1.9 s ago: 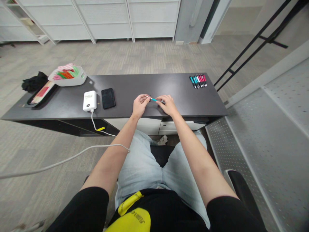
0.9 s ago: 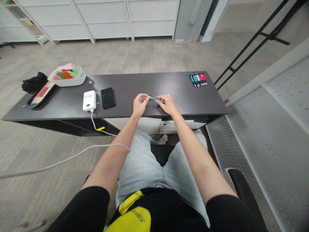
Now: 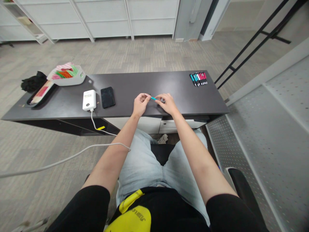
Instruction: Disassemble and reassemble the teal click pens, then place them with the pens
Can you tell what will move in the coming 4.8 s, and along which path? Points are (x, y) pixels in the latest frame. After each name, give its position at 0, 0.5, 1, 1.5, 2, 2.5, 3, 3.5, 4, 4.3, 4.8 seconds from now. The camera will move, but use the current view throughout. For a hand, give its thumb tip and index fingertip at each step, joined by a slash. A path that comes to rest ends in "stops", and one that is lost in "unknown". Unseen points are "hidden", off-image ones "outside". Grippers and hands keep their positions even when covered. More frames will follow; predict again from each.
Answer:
teal click pen: (154, 99) (154, 98) (147, 95) (152, 99) (154, 99) (155, 98) (145, 94) (149, 95) (153, 98) stops
left hand: (151, 96)/(148, 97) (154, 99)/(151, 98) (149, 94)/(146, 95) (154, 100)/(155, 98) (156, 101)/(155, 99) (156, 98)/(154, 98) (147, 91)/(143, 93) (152, 95)/(148, 96) (156, 100)/(153, 99) stops
right hand: (153, 101)/(154, 101) (153, 100)/(154, 101) (154, 99)/(155, 99) (158, 94)/(162, 96) (158, 93)/(163, 96) (156, 97)/(159, 98) (150, 100)/(151, 99) (151, 99)/(151, 98) (161, 86)/(163, 89) stops

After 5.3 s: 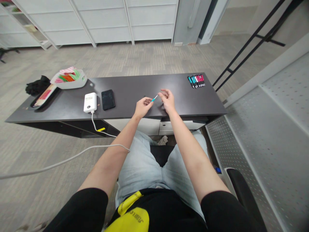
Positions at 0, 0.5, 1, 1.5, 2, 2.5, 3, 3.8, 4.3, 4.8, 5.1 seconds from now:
teal click pen: (153, 101) (141, 95) (138, 95) (137, 94) (142, 95) (152, 100) (153, 100) (154, 101) (154, 102) (151, 102) (151, 101)
black pen grip section: (145, 99) (145, 99) (145, 99) (144, 99) (150, 91) (164, 91) (166, 93) (165, 92) (161, 95) (157, 97) (157, 97)
left hand: (155, 102)/(153, 101) (143, 94)/(140, 95) (139, 95)/(137, 95) (138, 95)/(136, 95) (142, 96)/(141, 95) (152, 101)/(153, 101) (153, 102)/(154, 101) stops
right hand: (157, 92)/(160, 90) (147, 102)/(149, 97) (143, 101)/(145, 96) (145, 100)/(144, 99) (153, 91)/(155, 92) (167, 90)/(168, 89) (167, 89)/(167, 89) (167, 89)/(169, 90) (162, 91)/(165, 93) (158, 94)/(163, 96) (157, 94)/(163, 97)

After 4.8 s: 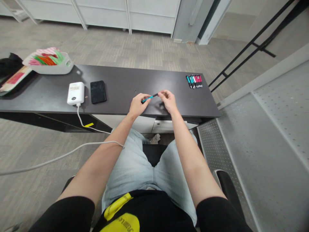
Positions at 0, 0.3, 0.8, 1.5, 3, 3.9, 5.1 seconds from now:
right hand: (155, 91)/(160, 94) (154, 91)/(160, 94) (153, 93)/(157, 95) (152, 91)/(158, 98) (155, 88)/(159, 96) (151, 94)/(156, 96) (150, 98)/(154, 100)

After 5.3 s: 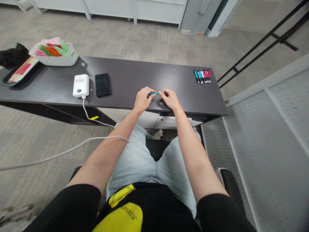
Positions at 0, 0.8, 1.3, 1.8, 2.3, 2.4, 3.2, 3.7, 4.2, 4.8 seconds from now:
teal click pen: (154, 93) (154, 94) (154, 92) (152, 89) (141, 85) (142, 85) (154, 93) stops
black pen grip section: hidden hidden (160, 91) (156, 84) (140, 79) (140, 79) (161, 93) (161, 94) stops
left hand: (154, 95)/(156, 95) (155, 95)/(156, 96) (153, 94)/(155, 94) (151, 90)/(153, 89) (141, 86)/(143, 82) (141, 86)/(143, 83) (155, 95)/(158, 94) stops
right hand: (155, 91)/(160, 96) (153, 92)/(159, 95) (157, 88)/(161, 91) (163, 84)/(163, 88) (142, 88)/(141, 85) (142, 87)/(141, 87) (166, 91)/(168, 93) (163, 94)/(164, 95) (163, 91)/(166, 97) (165, 90)/(169, 99)

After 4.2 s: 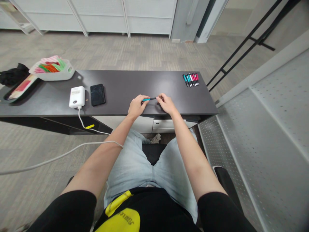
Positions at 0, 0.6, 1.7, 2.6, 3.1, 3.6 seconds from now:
teal click pen: (147, 99) (148, 100) (149, 100) (153, 94) (181, 83) (182, 80)
black pen grip section: (153, 99) (155, 99) (155, 99) (161, 93) hidden hidden
left hand: (148, 101)/(151, 100) (149, 101)/(151, 100) (148, 100)/(149, 101) (150, 102)/(145, 94) stops
right hand: (155, 96)/(158, 101) (156, 95)/(161, 103) (154, 96)/(161, 102) (162, 91)/(165, 93) (188, 87)/(185, 86) (186, 85)/(184, 84)

